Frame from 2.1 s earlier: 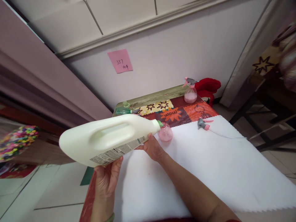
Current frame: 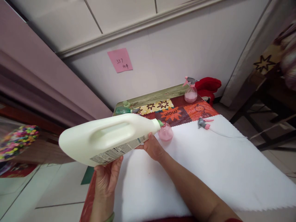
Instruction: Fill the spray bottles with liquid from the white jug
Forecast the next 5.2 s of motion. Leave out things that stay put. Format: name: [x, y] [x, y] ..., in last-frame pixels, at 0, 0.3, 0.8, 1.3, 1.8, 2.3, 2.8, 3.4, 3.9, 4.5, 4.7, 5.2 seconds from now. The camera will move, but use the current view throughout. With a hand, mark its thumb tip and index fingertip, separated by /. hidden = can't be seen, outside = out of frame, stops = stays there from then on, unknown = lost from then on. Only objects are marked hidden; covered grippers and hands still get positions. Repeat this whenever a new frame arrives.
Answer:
white jug with green spout: [110, 139] [109, 139] [109, 139] [109, 139] [109, 139] [110, 139] [114, 139] [92, 151] [99, 151] stops
grey and pink spray head with tube: [203, 124] [203, 124] [203, 124] [203, 124] [203, 124] [203, 124] [203, 124] [203, 124] [203, 124] [203, 122] [203, 122] [201, 75]
left hand: [90, 167]/[100, 145] [90, 167]/[101, 146] [91, 169]/[100, 145] [90, 166]/[99, 145] [90, 168]/[99, 145] [91, 168]/[100, 145] [100, 163]/[112, 145] [112, 162]/[128, 155] [144, 167]/[146, 159] [170, 144]/[154, 128] [174, 141]/[157, 126] [170, 144]/[157, 129]
right hand: [150, 132]/[140, 127] [150, 132]/[140, 128] [150, 132]/[140, 128] [150, 132]/[139, 127] [150, 132]/[140, 127] [150, 132]/[140, 128] [139, 143]/[138, 130] [86, 161]/[96, 136] [99, 165]/[110, 132] [205, 126]/[208, 122] [204, 126]/[207, 125] [196, 88]/[192, 89]

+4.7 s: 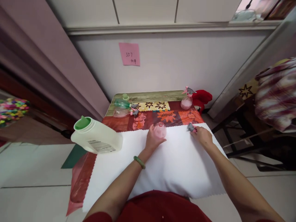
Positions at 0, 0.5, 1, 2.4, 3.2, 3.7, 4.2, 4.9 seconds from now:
round pink spray bottle: [160, 131] [158, 132] [153, 145] [153, 159] [146, 166] [146, 166] [147, 160] [154, 148]
grey and pink spray head with tube: [192, 128] [202, 95] [198, 102] [161, 155] [155, 155] [154, 152] [153, 148] [163, 135]
left hand: [166, 140]/[154, 125] [164, 142]/[155, 127] [159, 157]/[147, 141] [157, 173]/[149, 149] [111, 177]/[98, 167] [124, 173]/[118, 160] [155, 168]/[144, 150] [148, 150]/[156, 142]
right hand: [192, 132]/[194, 131] [197, 104]/[193, 103] [193, 110]/[187, 108] [153, 161]/[155, 152] [148, 161]/[149, 154] [147, 161]/[147, 153] [147, 154]/[147, 151] [155, 139]/[158, 141]

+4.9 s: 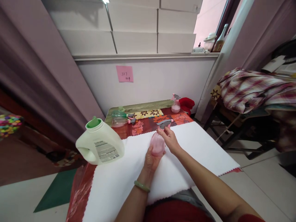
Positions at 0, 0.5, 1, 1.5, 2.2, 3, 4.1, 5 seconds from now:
round pink spray bottle: [158, 144] [158, 148] [158, 149] [159, 148] [162, 147] [161, 146] [162, 151] [161, 145]
grey and pink spray head with tube: [164, 125] [160, 126] [164, 127] [165, 129] [173, 128] [170, 128] [169, 129] [174, 128]
left hand: [153, 144]/[158, 138] [148, 143]/[163, 143] [148, 144]/[165, 146] [150, 145]/[163, 147] [162, 151]/[161, 140] [160, 149]/[161, 141] [150, 145]/[170, 151] unknown
right hand: [158, 130]/[160, 133] [161, 130]/[158, 130] [164, 132]/[159, 130] [163, 135]/[160, 132] [165, 133]/[167, 132] [168, 132]/[166, 132] [171, 133]/[163, 133] [171, 133]/[166, 133]

